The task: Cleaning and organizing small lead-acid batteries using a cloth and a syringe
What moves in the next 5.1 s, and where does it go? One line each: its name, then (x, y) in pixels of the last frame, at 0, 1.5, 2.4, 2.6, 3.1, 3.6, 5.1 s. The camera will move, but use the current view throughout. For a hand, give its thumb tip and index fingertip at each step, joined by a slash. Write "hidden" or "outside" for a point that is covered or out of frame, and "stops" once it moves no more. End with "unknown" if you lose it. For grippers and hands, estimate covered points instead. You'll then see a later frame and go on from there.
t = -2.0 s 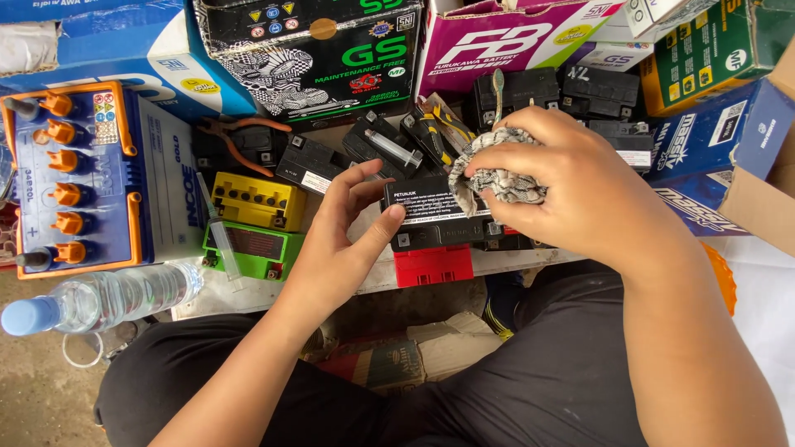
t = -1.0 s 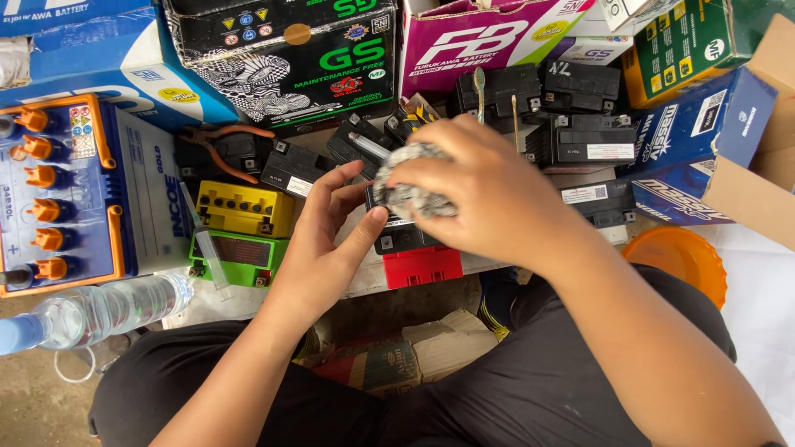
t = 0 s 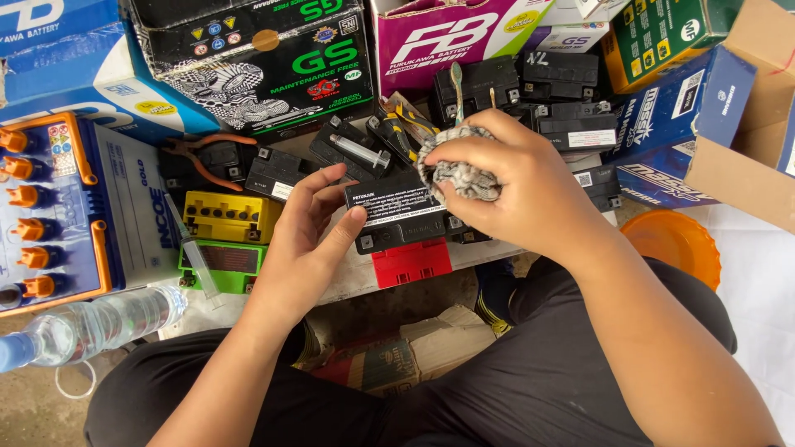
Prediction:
grey checkered cloth: (460, 165) (461, 252) (388, 262) (396, 291) (389, 283) (377, 284) (333, 229)
left hand: (358, 220)/(345, 170) (360, 211)/(363, 175) (359, 215)/(364, 177) (360, 216)/(365, 178) (362, 215)/(367, 177) (361, 215)/(366, 176) (341, 245)/(329, 207)
right hand: (446, 193)/(430, 160) (447, 267)/(443, 242) (399, 302)/(396, 229) (392, 330)/(398, 255) (388, 327)/(408, 249) (373, 315)/(388, 231) (400, 190)/(399, 131)

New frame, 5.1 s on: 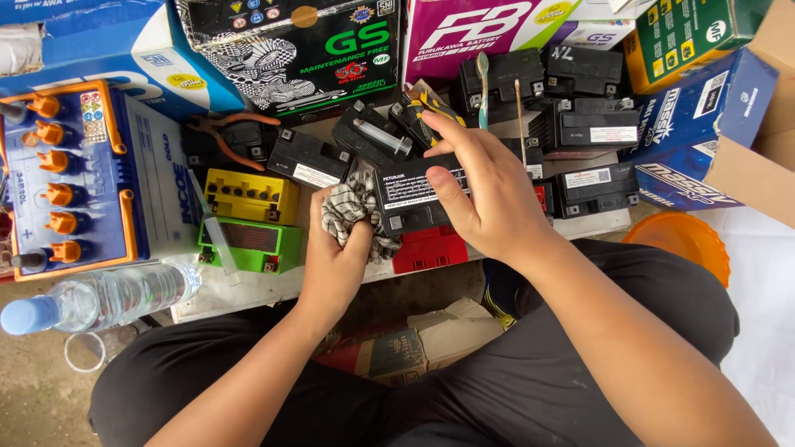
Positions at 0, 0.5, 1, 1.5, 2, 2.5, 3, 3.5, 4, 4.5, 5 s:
grey checkered cloth: (353, 212) (353, 215) (351, 218) (371, 253) (361, 216) (394, 297) (415, 302) (396, 255) (406, 254) (407, 255) (419, 276)
left hand: (360, 229)/(350, 191) (361, 231)/(348, 183) (364, 226)/(355, 187) (380, 259)/(378, 230) (372, 222)/(370, 198) (393, 312)/(396, 267) (386, 298)/(410, 260) (370, 247)/(372, 153) (361, 252)/(395, 174) (362, 253)/(398, 173) (370, 246)/(399, 174)
right hand: (428, 172)/(431, 115) (436, 165)/(435, 117) (445, 163)/(427, 124) (443, 159)/(417, 154) (444, 156)/(419, 157) (440, 176)/(442, 126) (415, 315)/(400, 267) (406, 275)/(397, 211) (429, 292)/(409, 215) (435, 285)/(412, 211) (443, 315)/(429, 239)

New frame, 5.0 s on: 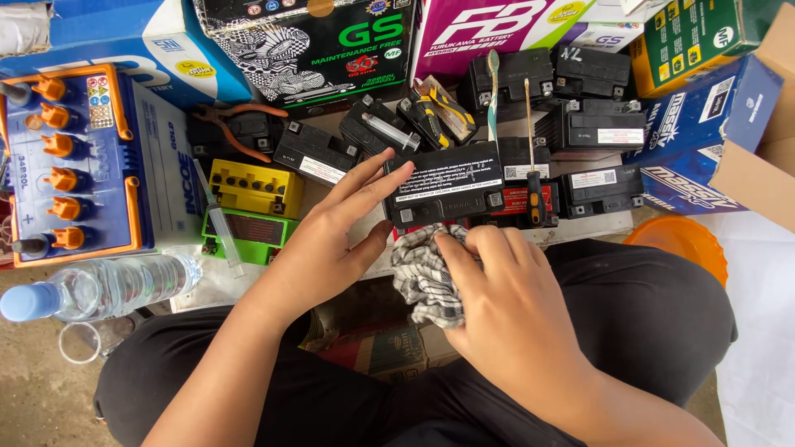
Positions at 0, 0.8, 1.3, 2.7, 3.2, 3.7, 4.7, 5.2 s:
grey checkered cloth: (430, 272) (420, 260) (416, 262) (419, 263) (443, 233) (480, 254) (448, 158) (524, 149)
left hand: (379, 240)/(412, 168) (380, 236)/(413, 169) (380, 236)/(415, 168) (379, 240)/(414, 168) (402, 242)/(411, 172) (396, 242)/(407, 176) (400, 199)/(395, 141) (400, 199)/(396, 143)
right hand: (453, 312)/(441, 234) (434, 262)/(429, 219) (448, 266)/(424, 208) (447, 273)/(426, 211) (436, 231)/(441, 188) (473, 274)/(477, 212) (443, 169)/(436, 132) (526, 136)/(524, 107)

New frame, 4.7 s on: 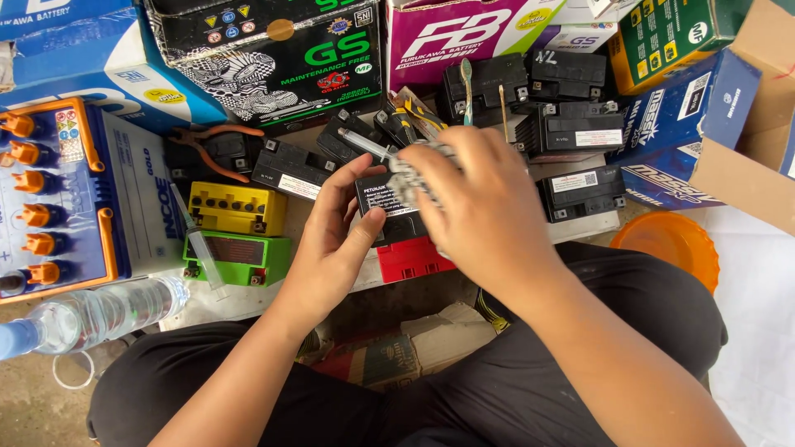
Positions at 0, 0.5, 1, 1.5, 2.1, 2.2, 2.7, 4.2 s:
grey checkered cloth: (422, 176) (497, 163) (446, 180) (434, 194) (488, 177) (363, 239) (327, 208) (357, 235)
small black battery with white instruction text: (414, 202) (417, 201) (416, 204) (417, 208) (420, 226) (420, 226) (417, 209) (418, 208)
left hand: (379, 217)/(371, 160) (379, 218)/(372, 162) (378, 220)/(368, 162) (380, 220)/(369, 161) (389, 259)/(337, 177) (405, 292)/(365, 249) (341, 225)/(298, 148) (353, 229)/(354, 206)
right hand: (419, 186)/(408, 152) (499, 150)/(494, 122) (447, 179)/(430, 155) (434, 201)/(421, 170) (503, 151)/(506, 110) (398, 262)/(353, 181) (403, 259)/(399, 159) (413, 255)/(399, 176)

